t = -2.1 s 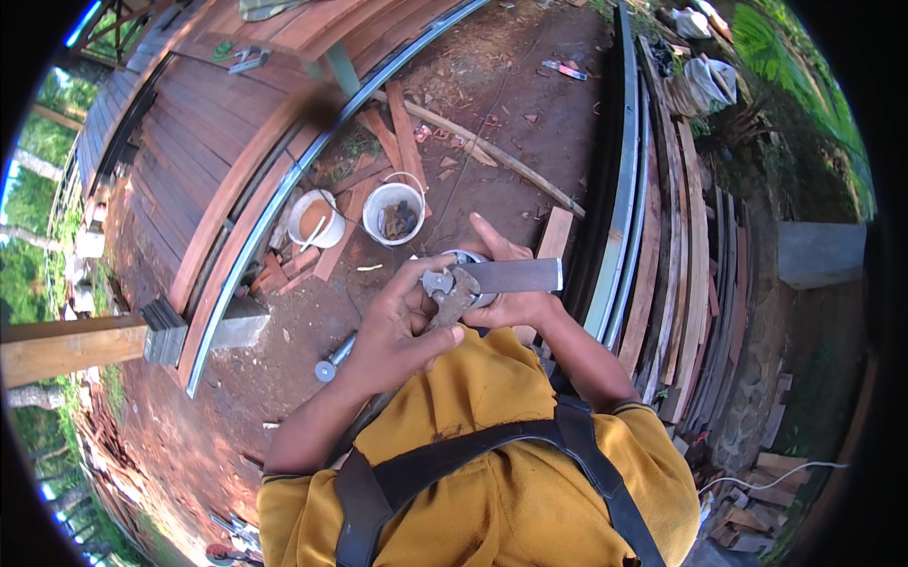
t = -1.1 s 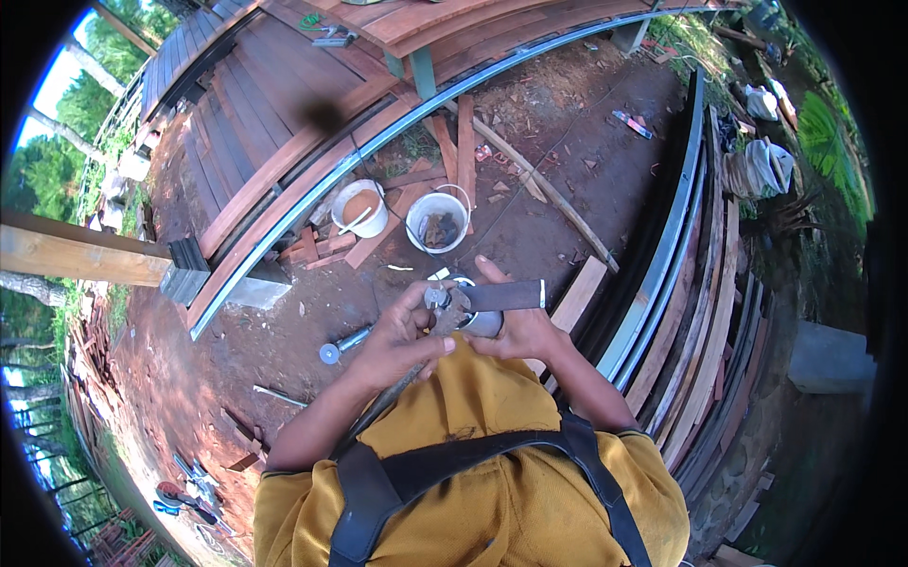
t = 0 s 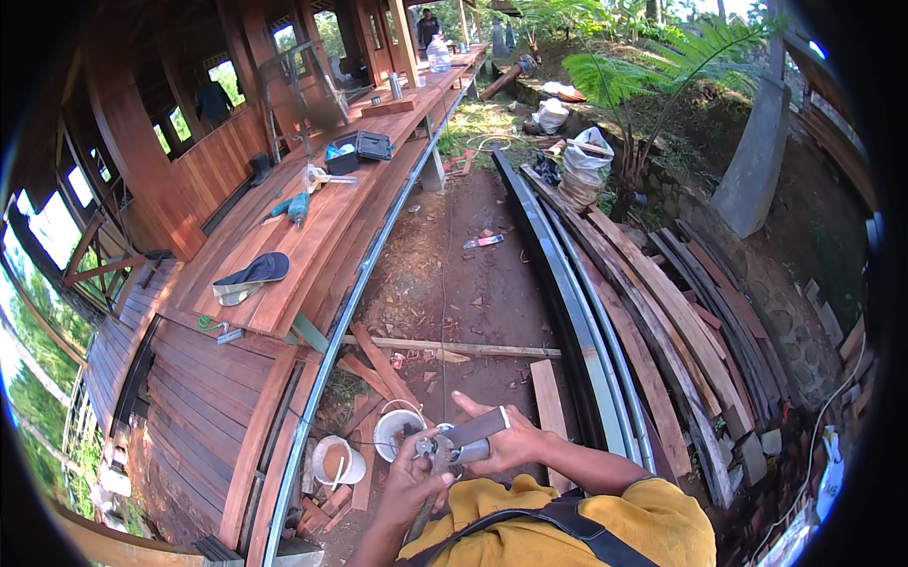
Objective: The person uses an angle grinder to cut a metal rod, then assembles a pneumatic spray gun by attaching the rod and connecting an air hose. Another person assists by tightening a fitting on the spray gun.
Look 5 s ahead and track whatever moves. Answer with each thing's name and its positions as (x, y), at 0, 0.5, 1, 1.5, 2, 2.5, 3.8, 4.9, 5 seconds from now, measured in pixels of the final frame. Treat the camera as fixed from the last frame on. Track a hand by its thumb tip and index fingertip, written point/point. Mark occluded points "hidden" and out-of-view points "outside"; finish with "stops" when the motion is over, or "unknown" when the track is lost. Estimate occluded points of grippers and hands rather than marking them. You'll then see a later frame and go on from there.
silver and blue trim router: (470, 449) (469, 454) (463, 447) (465, 431) (466, 440) (457, 459) (320, 446) (276, 304) (277, 296)
long-handled metal wrench: (426, 507) (426, 512) (424, 507) (418, 501) (420, 508) (421, 523) (271, 506) (219, 329) (218, 320)
flat steel blade: (478, 428) (474, 431) (470, 426) (471, 408) (468, 417) (458, 437) (328, 422) (268, 266) (267, 259)
left hand: (449, 476)/(433, 431) (449, 481)/(433, 436) (444, 478)/(425, 432) (445, 461)/(425, 410) (446, 471)/(427, 422) (440, 489)/(416, 446) (287, 467)/(285, 428) (232, 298)/(244, 286) (234, 288)/(245, 277)
right hand: (472, 464)/(455, 390) (472, 468)/(455, 397) (465, 463)/(445, 391) (465, 442)/(449, 369) (465, 453)/(449, 379) (460, 474)/(433, 408) (328, 462)/(295, 415) (264, 318)/(266, 267) (265, 309)/(267, 262)

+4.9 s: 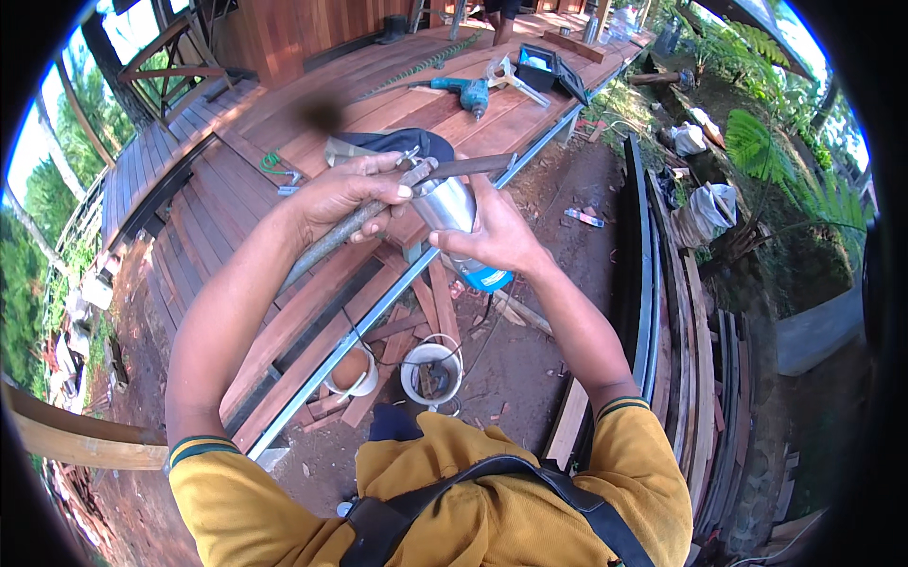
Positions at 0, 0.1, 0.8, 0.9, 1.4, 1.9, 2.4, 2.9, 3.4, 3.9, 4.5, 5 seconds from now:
silver and blue trim router: (457, 224) (456, 211) (420, 106) (417, 105) (391, 89) (374, 101) (383, 113) (386, 123) (395, 108) (407, 98) (398, 97) (380, 111)
long-handled metal wrench: (352, 223) (352, 206) (341, 86) (334, 85) (314, 64) (312, 81) (302, 98) (307, 86) (330, 68) (314, 65) (326, 58) (316, 59)
flat steel blade: (471, 166) (468, 153) (430, 65) (427, 59) (402, 38) (387, 57) (399, 71) (396, 99) (408, 77) (433, 59) (426, 59) (410, 67)
left hand: (408, 190)/(420, 174) (413, 174)/(423, 161) (385, 65)/(398, 65) (381, 61)/(393, 65) (352, 44)/(367, 47) (343, 61)/(370, 60) (359, 84)/(371, 69) (369, 103)/(361, 76) (378, 103)/(375, 56) (380, 98)/(375, 42) (395, 124)/(407, 86) (378, 135)/(404, 104)
right hand: (434, 237)/(457, 161) (435, 222)/(457, 154) (399, 107)/(431, 66) (393, 104)/(429, 66) (365, 84)/(409, 49) (358, 100)/(383, 48) (368, 115)/(387, 68) (377, 116)/(391, 66) (388, 101)/(406, 57) (394, 90)/(429, 49) (386, 92)/(420, 46) (394, 95)/(418, 59)

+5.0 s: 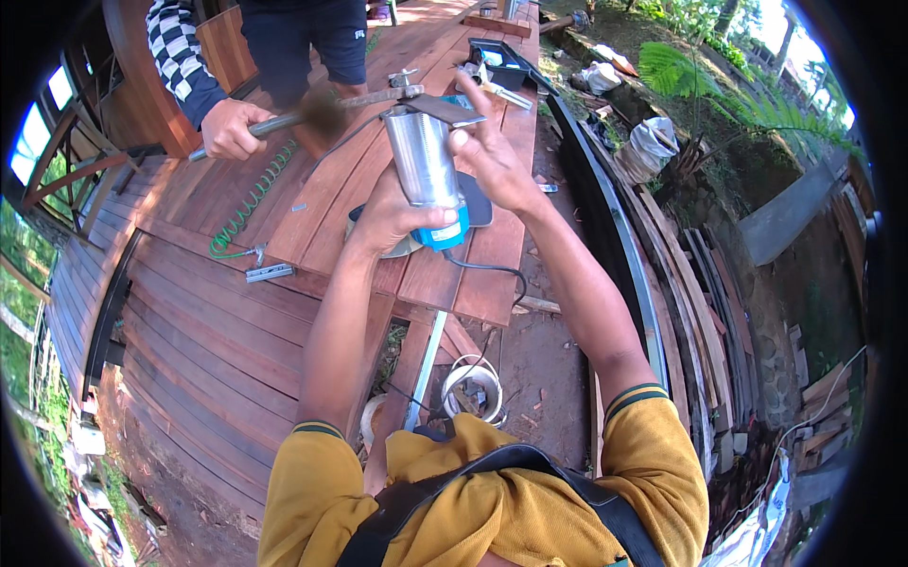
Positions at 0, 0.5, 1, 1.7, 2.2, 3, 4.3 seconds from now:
silver and blue trim router: (427, 177) (425, 197) (447, 181) (525, 179) (545, 189) (550, 183) (543, 167)
long-handled metal wrench: (305, 115) (347, 113) (395, 105) (450, 101) (467, 112) (478, 100) (470, 104)
flat steel blade: (444, 109) (402, 154) (468, 150) (546, 151) (576, 178) (583, 135) hidden
camouflage and navy cap: (414, 220) (505, 254) (578, 285) (646, 288) (635, 246) (626, 203) (575, 208)
left hand: (451, 217)/(445, 158) (446, 235)/(440, 185) (477, 208)/(457, 163) (549, 203)/(532, 163) (567, 210)/(544, 167) (567, 205)/(535, 172) (559, 197)/(525, 173)
right hand: (439, 152)/(445, 95) (450, 213)/(451, 201) (591, 249)/(585, 202) (673, 226)/(655, 231) (595, 147)/(614, 176) (569, 156)/(598, 132) (580, 151)/(600, 151)

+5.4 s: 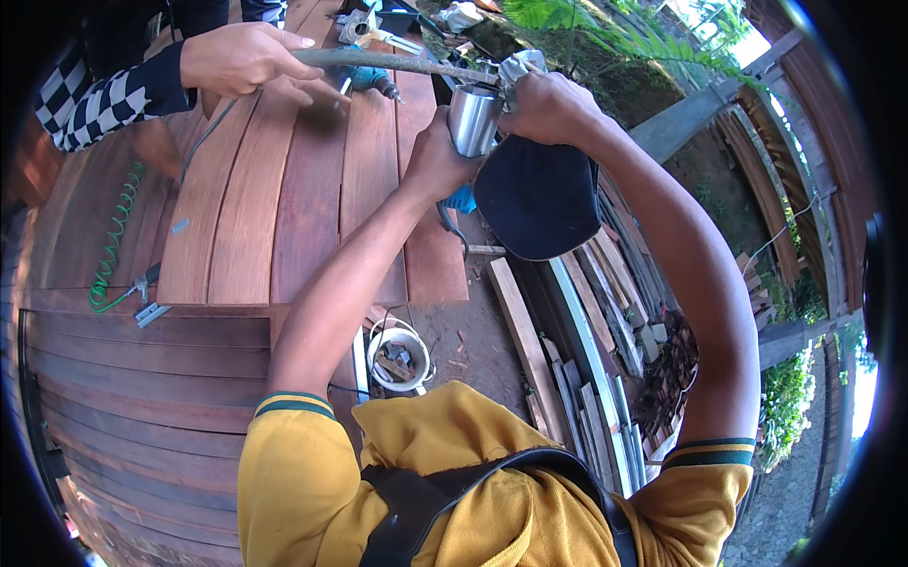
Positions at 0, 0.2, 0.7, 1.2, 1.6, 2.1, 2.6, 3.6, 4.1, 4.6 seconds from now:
silver and blue trim router: (470, 139) (472, 137) (474, 137) (466, 136) (459, 136) (449, 136) (437, 147) stops
long-handled metal wrench: (372, 58) (370, 56) (375, 54) (367, 58) (352, 69) (327, 81) (272, 118) (318, 92) (297, 102) (322, 86)
flat steel blade: hidden hidden hidden hidden hidden hidden (512, 198) (501, 254) (501, 260) (514, 225)
camouflage and navy cap: (536, 177) (539, 176) (543, 177) (536, 173) (531, 171) (521, 173) (506, 286) (513, 328) (510, 331) (525, 302)
left hand: (501, 153)/(460, 118) (499, 156)/(457, 120) (491, 158)/(455, 121) (487, 155)/(451, 117) (485, 153)/(452, 116) (480, 150)/(450, 111) (457, 141)/(451, 121) (450, 143)/(445, 118) (449, 142)/(445, 118) (456, 145)/(448, 109)
right hand: (501, 123)/(528, 113) (503, 122)/(529, 110) (505, 127)/(525, 113) (507, 123)/(517, 112) (497, 120)/(511, 108) (496, 123)/(505, 113) (500, 221)/(506, 223) (502, 275)/(504, 270) (501, 279)/(500, 267) (516, 252)/(526, 244)

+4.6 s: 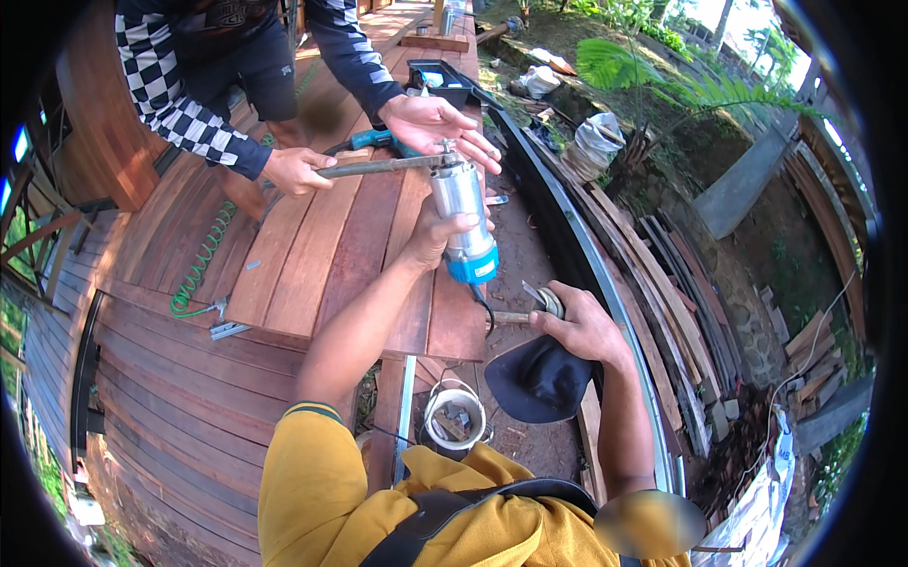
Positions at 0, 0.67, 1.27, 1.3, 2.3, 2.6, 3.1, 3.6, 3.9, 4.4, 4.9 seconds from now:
silver and blue trim router: (465, 223) (465, 219) (472, 222) (471, 222) (484, 214) (486, 215) (491, 213) (493, 214) (492, 213) (484, 210) (471, 201)
long-handled metal wrench: (362, 167) (345, 178) (362, 177) (362, 178) (371, 169) (374, 166) (377, 161) (369, 164) (363, 164) (347, 173) (339, 175)
flat steel blade: (535, 293) (486, 285) (488, 171) (487, 169) hidden hidden hidden hidden hidden hidden hidden
camouflage and navy cap: (541, 369) (525, 354) (551, 244) (547, 246) (542, 245) (548, 246) (558, 243) (561, 234) (558, 239) (546, 235) (531, 221)
left hand: (473, 218)/(476, 184) (473, 218)/(479, 189) (495, 222)/(485, 197) (495, 222)/(485, 197) (504, 215)/(480, 188) (505, 218)/(480, 190) (509, 223)/(481, 188) (514, 218)/(483, 189) (516, 218)/(481, 187) (511, 208)/(482, 183) (494, 194)/(477, 175)
right hand: (533, 319)/(548, 312) (499, 311)/(497, 239) (509, 181)/(528, 174) (509, 180)/(528, 172) (502, 175)/(514, 172) (504, 174)/(523, 174) (507, 188)/(525, 169) (519, 185)/(526, 170) (519, 184)/(525, 168) (514, 182)/(518, 167) (498, 169)/(499, 152)

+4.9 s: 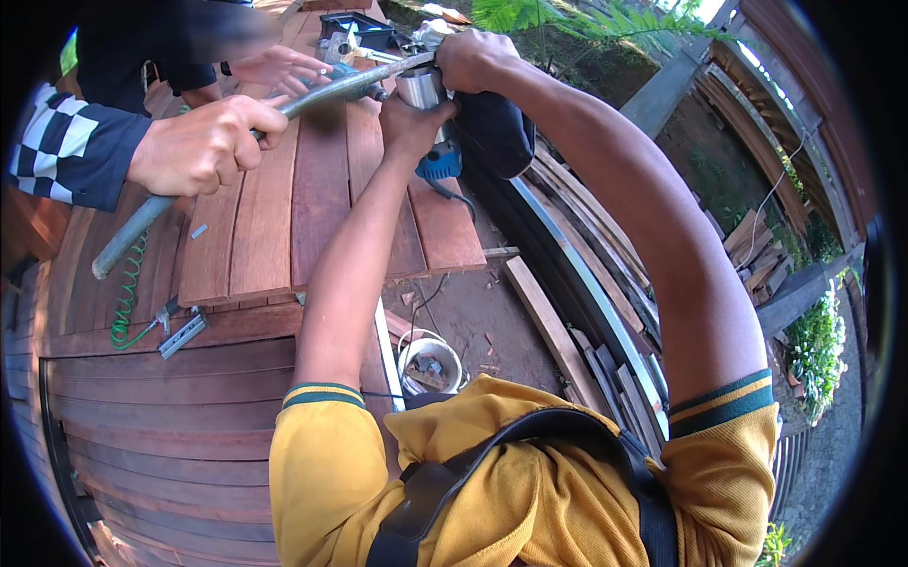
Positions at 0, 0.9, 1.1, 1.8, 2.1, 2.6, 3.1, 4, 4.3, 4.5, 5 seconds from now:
silver and blue trim router: (428, 116) (440, 112) (443, 109) (445, 111) (439, 113) (433, 109) (392, 107) (384, 116) (409, 149) (425, 162) (447, 155)
long-handled metal wrench: (284, 112) (282, 79) (296, 67) (271, 95) (297, 55) (215, 135) (210, 89) (226, 150) (275, 127) (299, 108) (333, 89)
flat steel blade: hidden hidden hidden hidden hidden hidden (478, 181) (463, 227) (451, 75) (359, 74) (474, 142)
camouflage and navy cap: (495, 125) (510, 133) (511, 136) (516, 138) (498, 126) (481, 137) (533, 265) (491, 275) (507, 137) (410, 161) (484, 114)
left hand: (455, 104)/(430, 92) (471, 102)/(446, 86) (473, 101)/(449, 85) (474, 103)/(454, 86) (473, 99)/(457, 84) (454, 92)/(442, 73) (406, 87)/(401, 78) (391, 105)/(386, 79) (413, 147)/(402, 109) (434, 180)/(419, 127) (470, 160)/(431, 113)
right hand: (459, 78)/(453, 66) (472, 75)/(476, 68) (479, 73)/(481, 64) (481, 75)/(486, 66) (466, 75)/(474, 64) (455, 73)/(457, 57) (508, 202)/(513, 201) (479, 224)/(474, 221) (460, 92)/(456, 97) (370, 81)/(368, 89) (486, 216)/(450, 133)

